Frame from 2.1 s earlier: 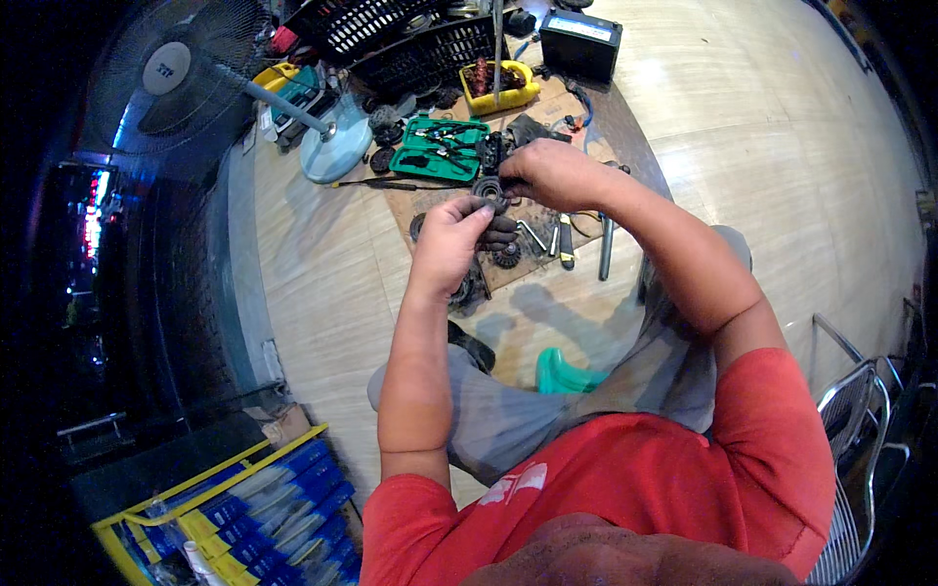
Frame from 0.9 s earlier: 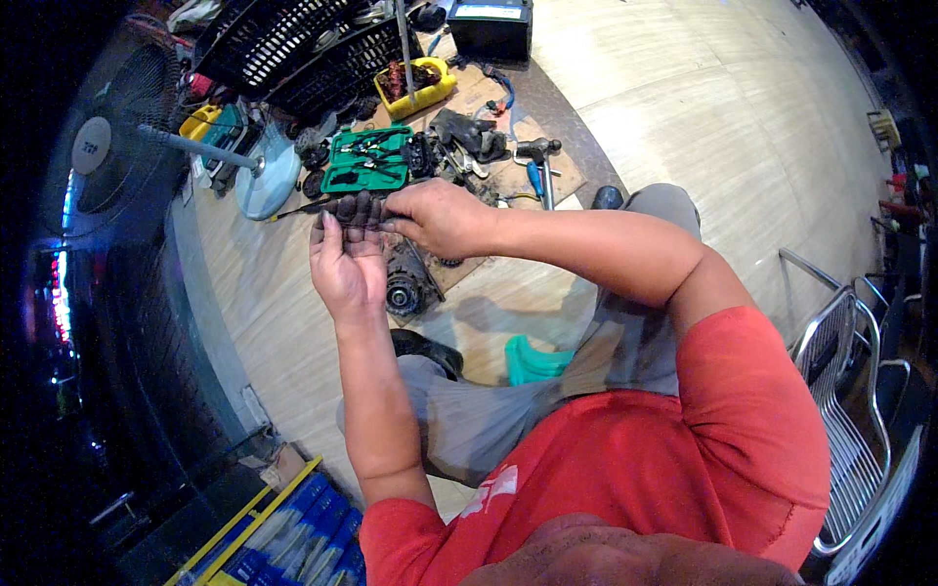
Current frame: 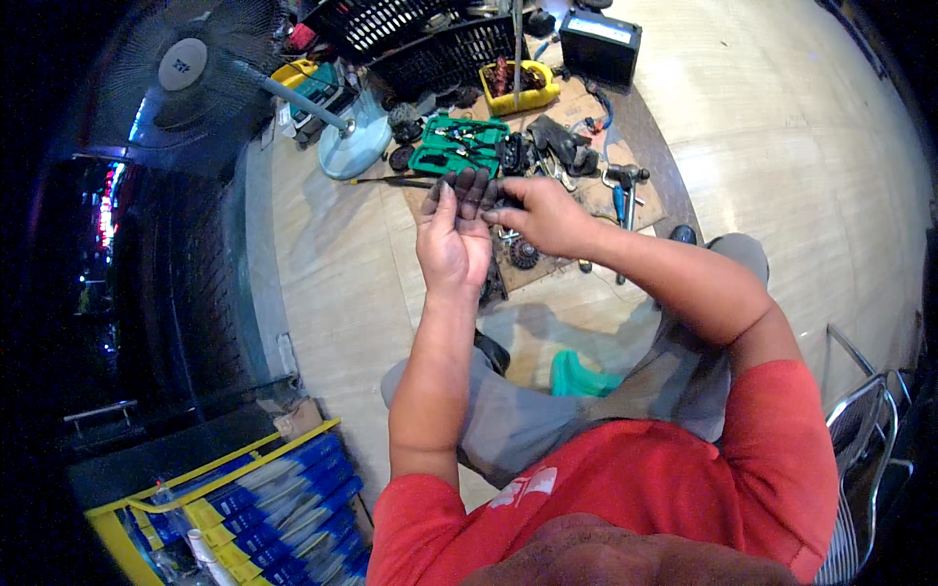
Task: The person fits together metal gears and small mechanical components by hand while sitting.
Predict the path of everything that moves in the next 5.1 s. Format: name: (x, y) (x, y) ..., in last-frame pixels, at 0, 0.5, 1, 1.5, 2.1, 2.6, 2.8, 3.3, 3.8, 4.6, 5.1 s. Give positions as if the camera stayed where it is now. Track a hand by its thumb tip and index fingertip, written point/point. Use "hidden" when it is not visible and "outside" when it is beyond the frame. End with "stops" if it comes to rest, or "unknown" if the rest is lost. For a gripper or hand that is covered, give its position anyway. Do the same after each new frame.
small dark metal part with thin wire: (447, 179) (450, 185) (437, 185) (448, 181) (517, 211) (509, 200) (507, 199) (491, 186) (468, 179) (477, 179) (451, 180)
left hand: (442, 189)/(452, 175) (445, 192)/(452, 183) (435, 190)/(442, 182) (439, 189)/(447, 181) (524, 226)/(522, 223) (505, 208)/(504, 204) (503, 206)/(503, 202) (483, 188)/(490, 180) (461, 186)/(464, 174) (467, 190)/(471, 178) (443, 186)/(444, 174)
right hand: (491, 217)/(499, 205) (500, 218)/(512, 211) (500, 219)/(507, 208) (501, 224)/(501, 215) (528, 210)/(534, 203) (521, 195)/(532, 187) (519, 199)/(530, 193) (507, 225)/(519, 218) (503, 223)/(508, 214) (504, 211)/(507, 211) (499, 215)/(500, 209)

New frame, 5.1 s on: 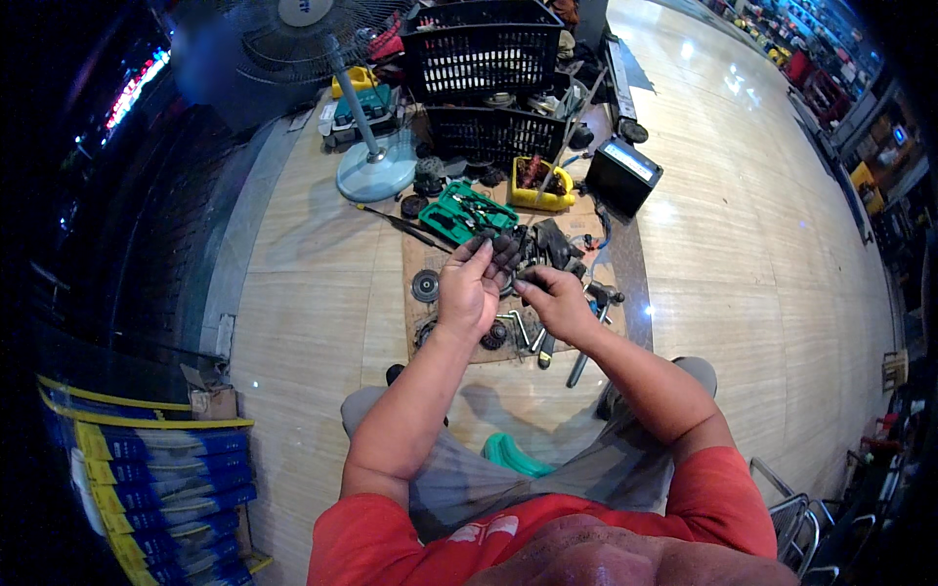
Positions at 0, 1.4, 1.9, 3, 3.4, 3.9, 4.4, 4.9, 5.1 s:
small dark metal part with thin wire: (491, 242) (522, 270) (515, 261) (491, 249) (501, 253) (522, 274) (537, 302) (529, 295) (528, 284)
left hand: (484, 244)/(489, 235) (516, 274)/(514, 271) (510, 258)/(516, 252) (486, 252)/(494, 246) (495, 256)/(503, 250) (517, 272)/(528, 270) (538, 307)/(543, 310) (527, 302)/(526, 298) (524, 289)/(523, 286)
right hand: (518, 286)/(518, 283) (534, 282)/(544, 280) (521, 293)/(520, 284) (513, 300)/(516, 293) (514, 308)/(513, 294) (530, 319)/(536, 307) (544, 303)/(553, 296) (543, 291)/(549, 284) (542, 286)/(550, 280)

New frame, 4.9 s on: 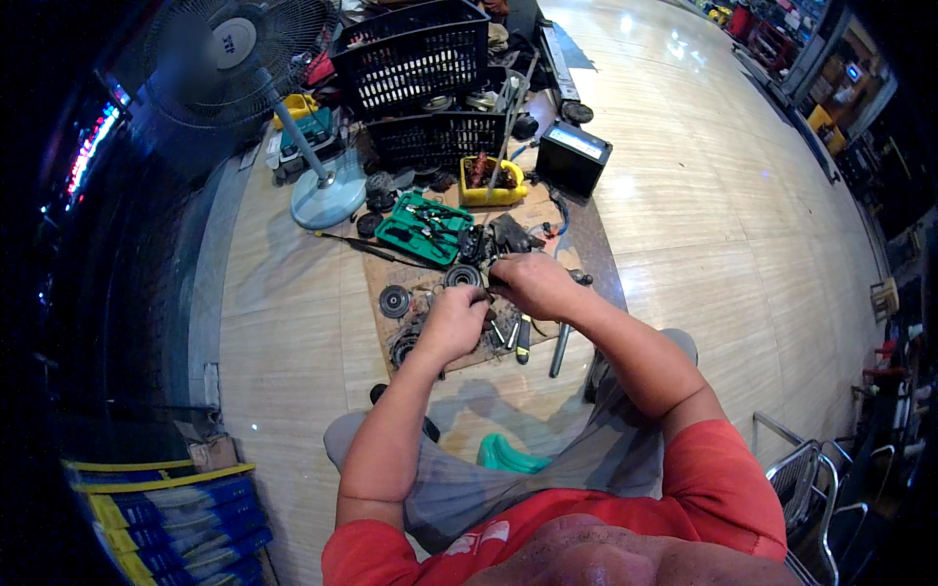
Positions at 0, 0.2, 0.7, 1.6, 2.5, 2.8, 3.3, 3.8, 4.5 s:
small dark metal part with thin wire: (487, 296) (483, 286) (471, 272) (450, 259) (485, 285) (469, 264) (458, 260) (434, 254) (476, 273)
left hand: (486, 304)/(485, 299) (480, 291)/(480, 288) (466, 271)/(469, 264) (444, 263)/(452, 255) (491, 289)/(500, 282) (465, 266)/(474, 259) (454, 265)/(462, 254) (429, 257)/(435, 248) (464, 276)/(478, 272)
right hand: (499, 290)/(504, 282) (496, 285)/(504, 278) (482, 294)/(483, 285) (471, 307)/(480, 295) (487, 282)/(487, 280) (476, 289)/(471, 283) (470, 302)/(467, 298) (472, 299)/(472, 298) (495, 298)/(498, 288)

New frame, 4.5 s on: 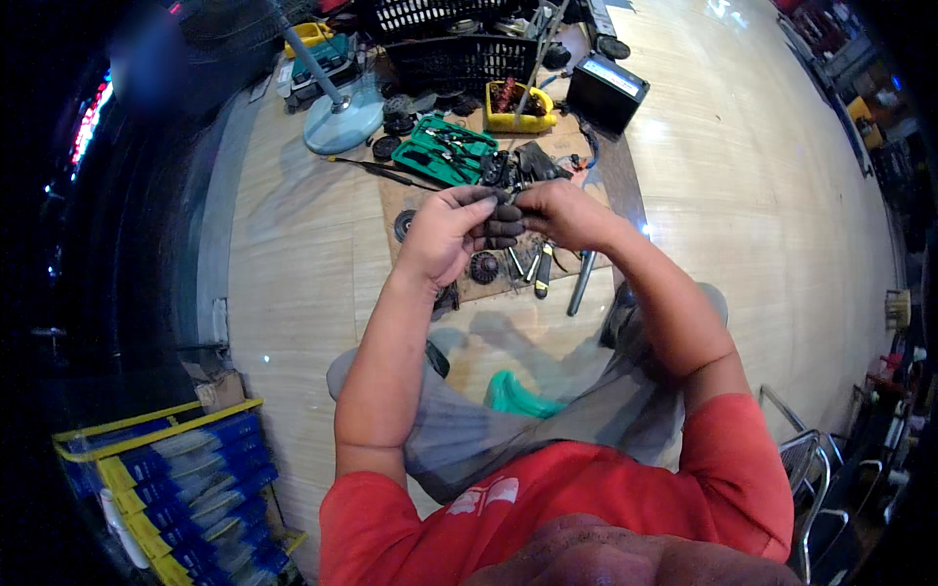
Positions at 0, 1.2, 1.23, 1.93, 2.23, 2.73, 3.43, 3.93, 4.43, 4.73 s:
small dark metal part with thin wire: (500, 198) (458, 180) (458, 180) (453, 183) (463, 186) (481, 202) (507, 220) (468, 177) (462, 175) (485, 185)
left hand: (486, 201)/(503, 197) (454, 186)/(460, 174) (454, 186)/(460, 174) (443, 187)/(454, 173) (457, 192)/(468, 176) (476, 205)/(489, 190) (501, 224)/(507, 218) (462, 179)/(469, 166) (457, 180)/(464, 168) (480, 188)/(487, 175)
right hand: (520, 227)/(523, 216) (487, 228)/(488, 224) (486, 229)/(488, 224) (488, 238)/(493, 224) (500, 232)/(509, 223) (517, 228)/(513, 221) (527, 214)/(534, 207) (492, 225)/(498, 220) (491, 232)/(498, 216) (491, 224)/(501, 198)

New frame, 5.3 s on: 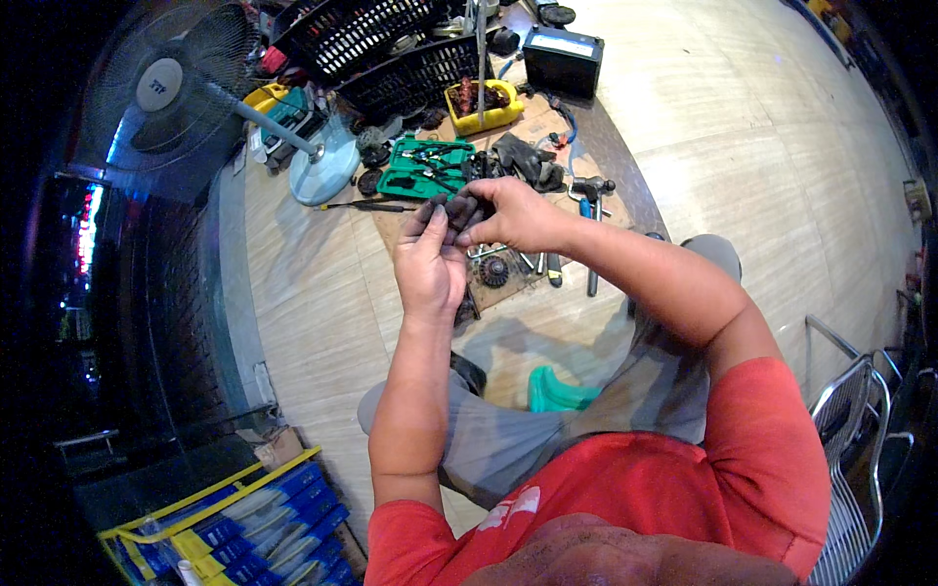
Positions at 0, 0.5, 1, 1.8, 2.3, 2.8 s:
small dark metal part with thin wire: (444, 207) (462, 209) (463, 206) (409, 199) (439, 213) (481, 230)
left hand: (437, 213)/(442, 197) (453, 215)/(461, 198) (456, 213)/(465, 197) (403, 205)/(411, 193) (431, 218)/(447, 206) (477, 237)/(480, 232)
right hand: (462, 242)/(456, 216) (467, 239)/(455, 215) (464, 240)/(455, 217) (458, 241)/(455, 241) (479, 252)/(473, 240) (491, 218)/(497, 206)

